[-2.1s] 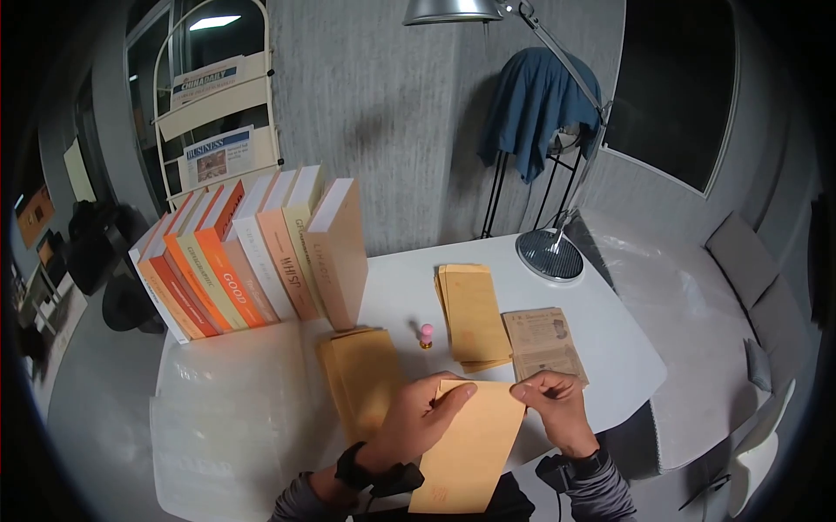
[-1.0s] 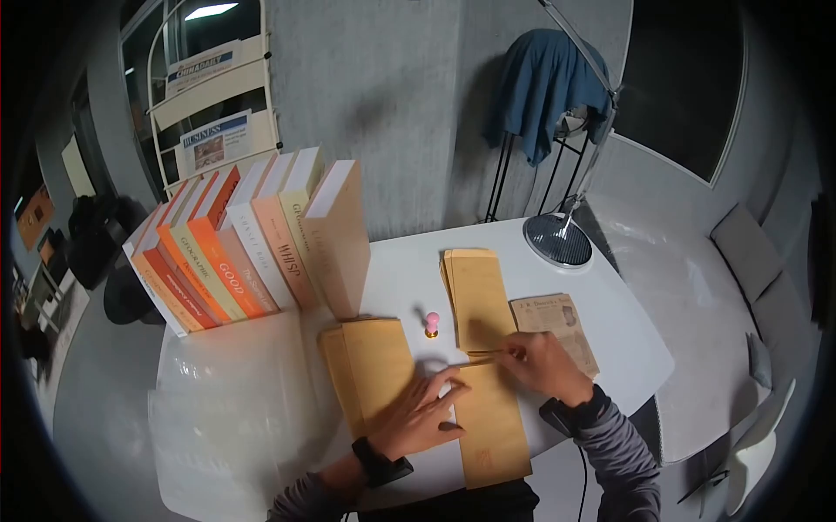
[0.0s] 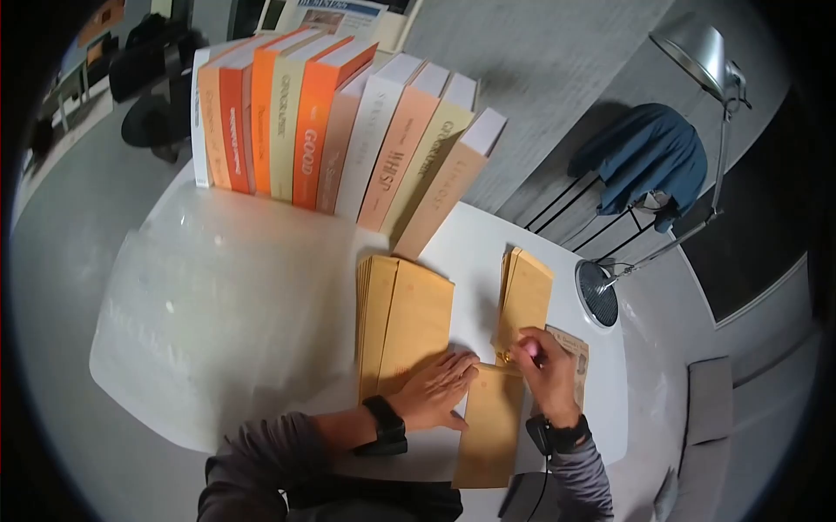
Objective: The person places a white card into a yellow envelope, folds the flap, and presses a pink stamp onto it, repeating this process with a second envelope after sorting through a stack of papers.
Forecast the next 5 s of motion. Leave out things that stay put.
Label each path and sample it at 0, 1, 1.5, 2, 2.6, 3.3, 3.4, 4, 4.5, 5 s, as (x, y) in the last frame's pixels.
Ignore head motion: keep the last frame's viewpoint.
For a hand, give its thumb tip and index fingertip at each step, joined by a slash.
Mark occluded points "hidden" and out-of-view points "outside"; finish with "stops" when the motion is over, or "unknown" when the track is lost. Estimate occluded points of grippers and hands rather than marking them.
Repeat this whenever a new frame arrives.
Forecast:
yellow envelope: (490, 425) (488, 430) (488, 431) (492, 434) (462, 450) (483, 425) (488, 396) (424, 348) (411, 367) hidden
pink stamp with brass base: (520, 351) (515, 329) (490, 307) (484, 299) stops
stack of yellow envelopes: (404, 326) (404, 326) (404, 326) (404, 326) (404, 326) (404, 326) (404, 326) (394, 337) (398, 353) (441, 366)
left hand: (462, 420)/(472, 379) (461, 424)/(479, 368) (464, 426)/(475, 375) (465, 423)/(471, 381) (465, 421)/(467, 385) (494, 370)/(483, 373) (483, 337)/(478, 343) (403, 337)/(386, 293) (407, 359)/(388, 307) (416, 366)/(370, 292)
right hand: (517, 350)/(524, 334) (510, 328)/(514, 323) (492, 316)/(499, 301) (502, 394)/(510, 375) (491, 410)/(511, 402) (520, 381)/(519, 379) (504, 382)/(491, 372) (445, 342)/(461, 324) (430, 349)/(446, 338) (464, 372)/(467, 339)

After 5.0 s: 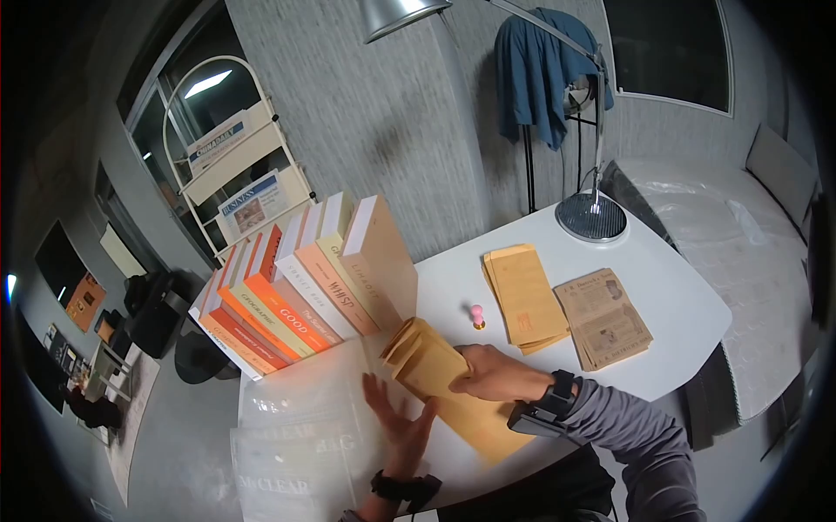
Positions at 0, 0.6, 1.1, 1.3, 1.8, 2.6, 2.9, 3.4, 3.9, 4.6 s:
stack of yellow envelopes: (455, 390) (484, 395) (480, 393) (483, 397) (479, 403) (441, 381) stops
left hand: (433, 402)/(367, 376) (441, 414)/(428, 388) (450, 407)/(419, 380) (452, 413)/(435, 397) (443, 413)/(431, 400) (476, 392)/(474, 370) (472, 391)/(471, 369) (552, 397)/(558, 390) stops
right hand: (454, 387)/(449, 363) (534, 356)/(529, 332) (562, 343)/(513, 364) (570, 347)/(524, 374) (528, 397)/(522, 378) (483, 387)/(481, 407) (532, 401)/(530, 399) (617, 317)/(639, 298) (611, 319)/(632, 307) (616, 309)/(629, 312)

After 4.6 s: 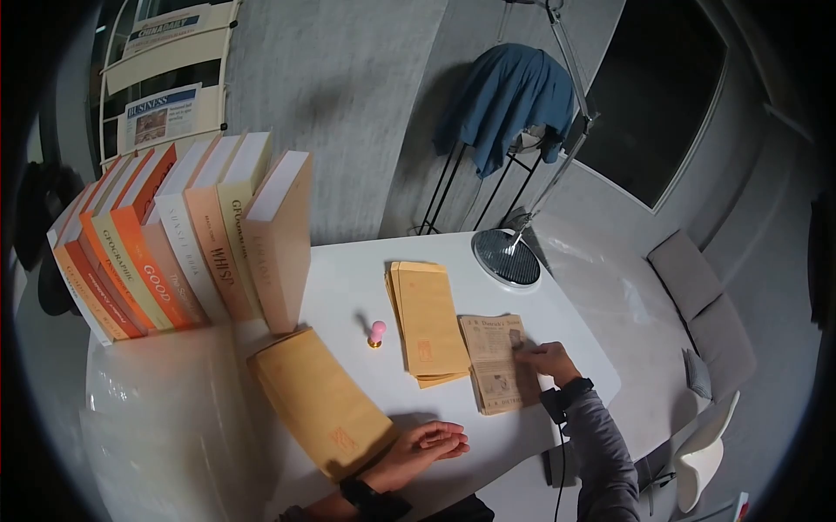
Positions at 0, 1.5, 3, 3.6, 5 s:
brown printed paper sheets with white backs: (500, 361) (478, 406) (465, 420) (471, 429) (469, 428)
brown printed paper sheet: hidden (501, 347) (501, 347) (503, 356) (520, 354)
left hand: (455, 439)/(462, 434) (456, 432)/(456, 416) (436, 424)/(441, 420) (442, 431)/(447, 423) (442, 434)/(446, 423)
right hand: (519, 357)/(529, 362) (522, 393)/(517, 396) (518, 424)/(510, 424) (521, 377)/(536, 367) (544, 355)/(541, 359)

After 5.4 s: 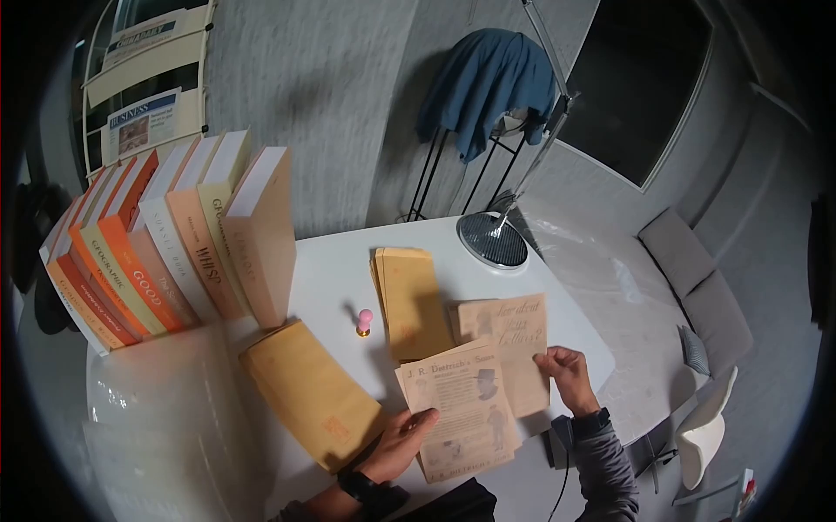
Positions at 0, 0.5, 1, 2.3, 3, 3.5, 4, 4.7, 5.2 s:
brown printed paper sheets with white backs: (458, 410) (456, 408) (454, 404) (479, 395) (481, 426) (475, 413) (477, 409) (481, 404) (475, 409)
brown printed paper sheet: (509, 352) (513, 371) (512, 375) hidden hidden hidden hidden hidden hidden
left hand: (434, 416)/(440, 407) (429, 409)/(428, 391) (420, 404)/(424, 391) (430, 407)/(430, 387) (425, 415)/(434, 402) (428, 411)/(429, 399) (428, 408)/(431, 402) (425, 403)/(430, 411) (429, 406)/(436, 405)
right hand: (538, 358)/(534, 361) (520, 403)/(513, 415) (530, 387)/(524, 392) (504, 400)/(498, 386) (503, 409)/(505, 407) (500, 400)/(494, 396) (502, 400)/(496, 394) (519, 396)/(511, 399) (505, 402)/(500, 389)

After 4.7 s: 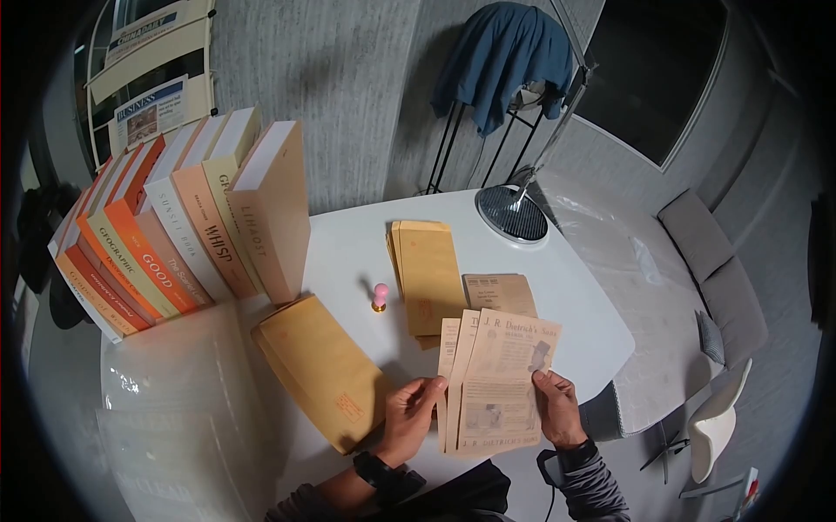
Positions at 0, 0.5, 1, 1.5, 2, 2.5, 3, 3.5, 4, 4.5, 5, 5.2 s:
brown printed paper sheets with white backs: (499, 384) (493, 389) (490, 408) (479, 396) (485, 408) (487, 403) (483, 403) (486, 402) (512, 287) stops
left hand: (441, 382)/(446, 390) (445, 384)/(452, 384) (440, 383)/(450, 368) (450, 394)/(452, 375) (468, 413)/(469, 394) (460, 409)/(458, 385) (457, 408)/(451, 393) (459, 407)/(454, 392) (459, 409)/(460, 399) (480, 373)/(472, 353) (477, 324)/(453, 281) (476, 325)/(452, 281)
right hand: (538, 376)/(529, 379) (523, 381)/(519, 368) (520, 397)/(523, 398) (526, 394)/(528, 371) (504, 413)/(499, 402) (504, 409)/(504, 396) (498, 411)/(497, 401) (503, 402)/(494, 398) (523, 297)/(514, 295) (531, 297)/(521, 292) stops

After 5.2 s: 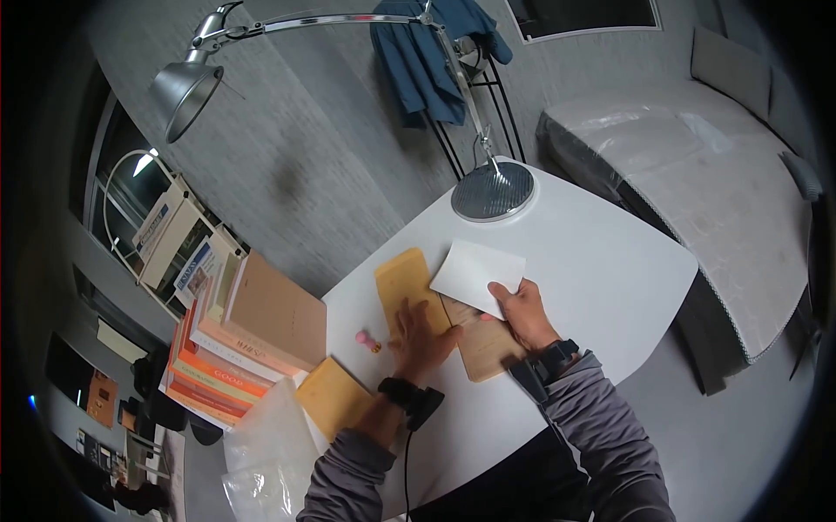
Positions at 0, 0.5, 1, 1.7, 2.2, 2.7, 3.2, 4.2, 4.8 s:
yellow envelope: (411, 296) (413, 299) (420, 329) (417, 322) (413, 321) (411, 316) (393, 391) (388, 397) (391, 409)
left hand: (459, 334)/(422, 302) (453, 344)/(414, 306) (435, 385)/(406, 330) (427, 384)/(412, 336) (419, 382)/(429, 359) (404, 367)/(398, 370) (345, 438)/(356, 430) (417, 423)/(377, 366) (412, 434)/(371, 376)

